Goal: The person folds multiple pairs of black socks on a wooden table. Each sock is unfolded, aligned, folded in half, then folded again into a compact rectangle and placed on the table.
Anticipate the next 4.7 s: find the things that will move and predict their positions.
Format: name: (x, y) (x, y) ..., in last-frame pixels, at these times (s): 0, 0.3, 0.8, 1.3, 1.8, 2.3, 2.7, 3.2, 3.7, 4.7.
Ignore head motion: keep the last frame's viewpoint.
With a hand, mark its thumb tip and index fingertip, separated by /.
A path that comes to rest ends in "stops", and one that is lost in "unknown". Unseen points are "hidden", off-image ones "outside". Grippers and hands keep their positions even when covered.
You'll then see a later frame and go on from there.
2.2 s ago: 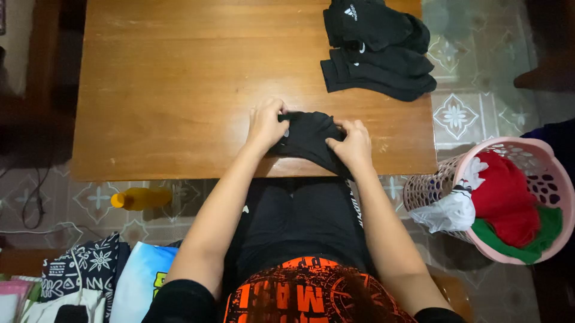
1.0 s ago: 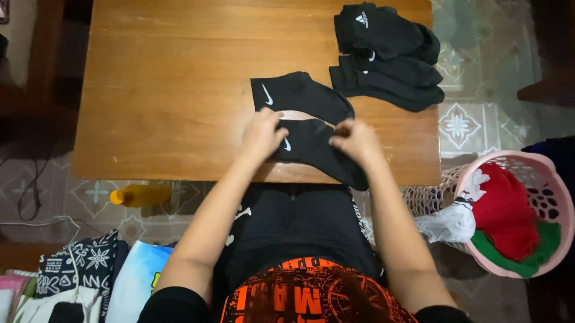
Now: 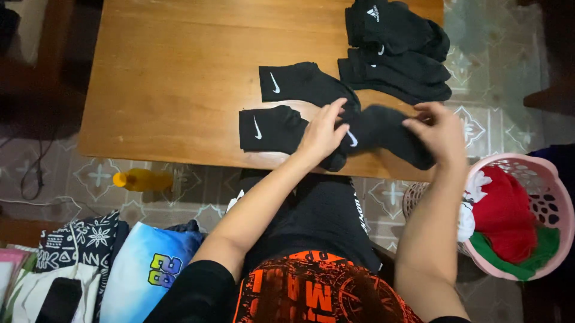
black Nike sock: (386, 131) (395, 140) (403, 142) (403, 142) (403, 142) hidden hidden hidden hidden hidden
black Nike sock: (283, 130) (291, 135) (289, 134) (298, 128) (377, 120) (380, 137) (395, 145) (389, 144) (390, 148) (344, 118)
left hand: (346, 126)/(344, 101) (258, 121)/(254, 105) (252, 124)/(249, 117) (267, 116)/(264, 108) (338, 96)/(335, 87) (319, 125)/(318, 117) (337, 133)/(331, 129) (333, 127)/(335, 126) (339, 134)/(339, 129) (323, 91)/(324, 83)
right hand: (406, 123)/(417, 107) (356, 128)/(364, 120) (324, 136)/(328, 135) (326, 134)/(334, 109) (408, 137)/(402, 118) (395, 144)/(401, 135) (358, 159)/(358, 146) (360, 153)/(359, 146) (350, 162)/(353, 152) (362, 121)/(373, 112)

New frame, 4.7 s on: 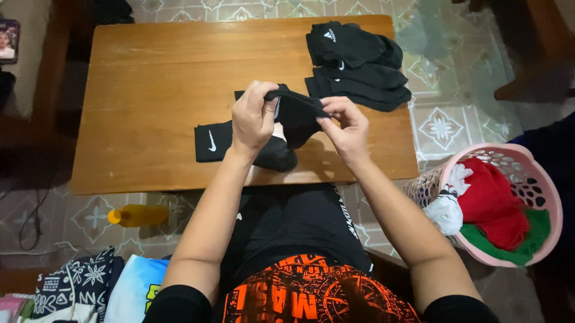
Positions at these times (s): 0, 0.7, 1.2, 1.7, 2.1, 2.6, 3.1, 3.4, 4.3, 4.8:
black Nike sock: (241, 94) (241, 94) (241, 94) (241, 94) (241, 94) (241, 94) (241, 94) (241, 94) (241, 94) (245, 109)
black Nike sock: (296, 115) (276, 128) (281, 132) (315, 119) (366, 102) (371, 114) (372, 118) (378, 119) (374, 114) (349, 137)
left hand: (275, 94)/(274, 86) (259, 107)/(258, 96) (268, 115)/(266, 102) (311, 147)/(309, 130) (313, 155)/(310, 145) (308, 157)/(307, 144) (315, 162)/(326, 152) (322, 177)/(324, 172) (315, 165)/(315, 150) (290, 154)/(281, 130)
right hand: (320, 118)/(328, 108) (299, 129)/(305, 125) (298, 119)/(308, 110) (322, 103)/(323, 87) (387, 82)/(389, 65) (419, 87)/(404, 84) (419, 89)/(406, 87) (420, 89)/(410, 89) (409, 90)/(400, 79) (358, 116)/(356, 102)

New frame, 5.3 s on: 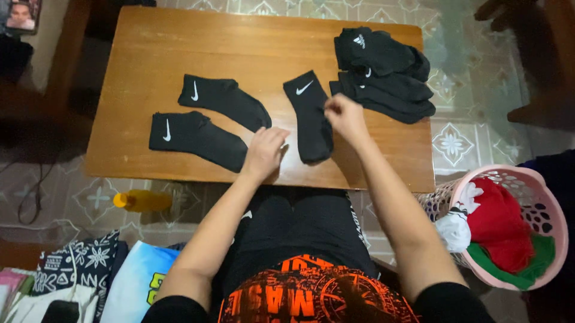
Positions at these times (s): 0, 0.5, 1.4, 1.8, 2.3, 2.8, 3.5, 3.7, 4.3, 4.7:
black Nike sock: (311, 117) (309, 109) (313, 119) (313, 115) (314, 116) (314, 123) (317, 129) (316, 129) (315, 139) (310, 136)
left hand: (285, 145)/(287, 132) (315, 162)/(315, 156) (300, 155)/(305, 145) (308, 130)/(301, 131) (304, 127)/(297, 128) (302, 146)/(306, 138) (312, 128)/(300, 124) (314, 129)/(298, 121) (313, 135)/(309, 122) (308, 136)/(303, 123)
right hand: (326, 111)/(328, 105) (322, 145)/(322, 141) (318, 156)/(319, 151) (317, 127)/(322, 130) (308, 158)/(310, 134) (323, 148)/(319, 141) (326, 126)/(332, 121) (325, 126)/(332, 118) (326, 131)/(326, 124) (319, 137)/(323, 126)

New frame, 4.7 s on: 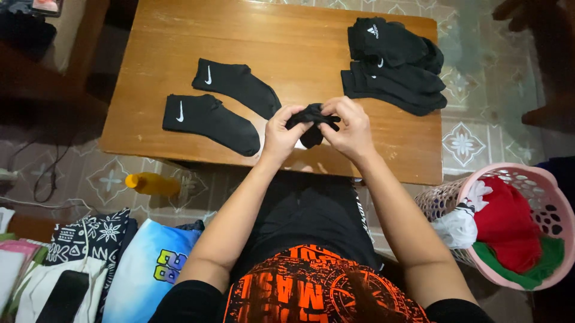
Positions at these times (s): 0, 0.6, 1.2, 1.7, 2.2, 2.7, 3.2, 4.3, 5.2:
black Nike sock: (312, 124) (309, 130) (306, 147) (318, 131) (317, 133) (308, 144) (294, 122) (254, 104) (168, 28)
left hand: (310, 123)/(306, 111) (305, 128)/(300, 118) (301, 127)/(310, 123) (315, 147)/(311, 145) (326, 145)/(319, 137) (309, 134)/(303, 133) (297, 116)/(289, 117) (255, 100)/(261, 109) (209, 84)/(201, 68)
right hand: (321, 125)/(326, 114) (314, 133)/(322, 123) (311, 146)/(305, 130) (325, 138)/(326, 127) (314, 133)/(320, 130) (308, 150)/(310, 137) (314, 126)/(317, 117) (283, 119)/(284, 105) (217, 71)/(210, 53)

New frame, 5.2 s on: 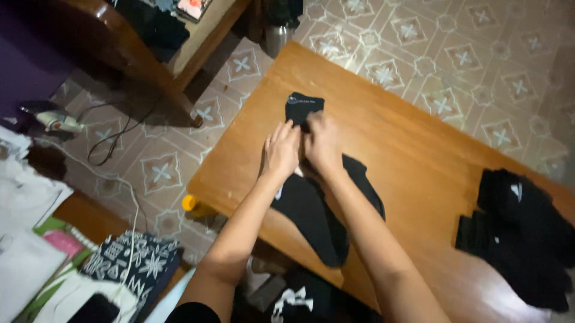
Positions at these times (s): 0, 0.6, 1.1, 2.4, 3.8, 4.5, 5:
black Nike sock: (359, 182) (359, 182) (360, 171) (416, 239) hidden hidden hidden
black Nike sock: (303, 109) (294, 101) stops
black Nike sock: (310, 215) (310, 215) (310, 215) (332, 233) (411, 254) (413, 246) (424, 261)
left hand: (295, 142)/(294, 124) (304, 125)/(306, 105) (328, 156)/(324, 147) (289, 176)/(296, 167) (349, 210)/(350, 200) (352, 202)/(349, 193) (363, 213)/(363, 202)
right hand: (309, 135)/(310, 116) (314, 112)/(315, 95) (373, 201)/(383, 199) (347, 235)/(361, 227) (428, 246)/(436, 241) (433, 244)/(442, 240) (422, 241)/(439, 231)

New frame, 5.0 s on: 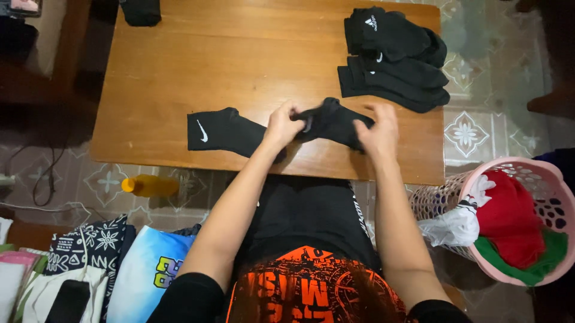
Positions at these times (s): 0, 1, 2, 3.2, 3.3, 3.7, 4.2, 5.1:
black Nike sock: (334, 123) (314, 115) (328, 136) (367, 134) (367, 134) (370, 131) (323, 108) (326, 118)
left hand: (302, 123)/(298, 113) (278, 99)/(279, 91) (336, 128)/(342, 113) (316, 162)/(317, 144) (311, 164)/(306, 145) (311, 166)/(309, 155) (301, 147)/(299, 146) (306, 175)/(310, 157)
right hand: (357, 123)/(367, 107) (346, 131)/(352, 127) (322, 146)/(331, 117) (423, 92)/(421, 77) (420, 88)/(419, 75) (415, 86)/(418, 75) (338, 84)/(350, 64) (328, 177)/(326, 159)

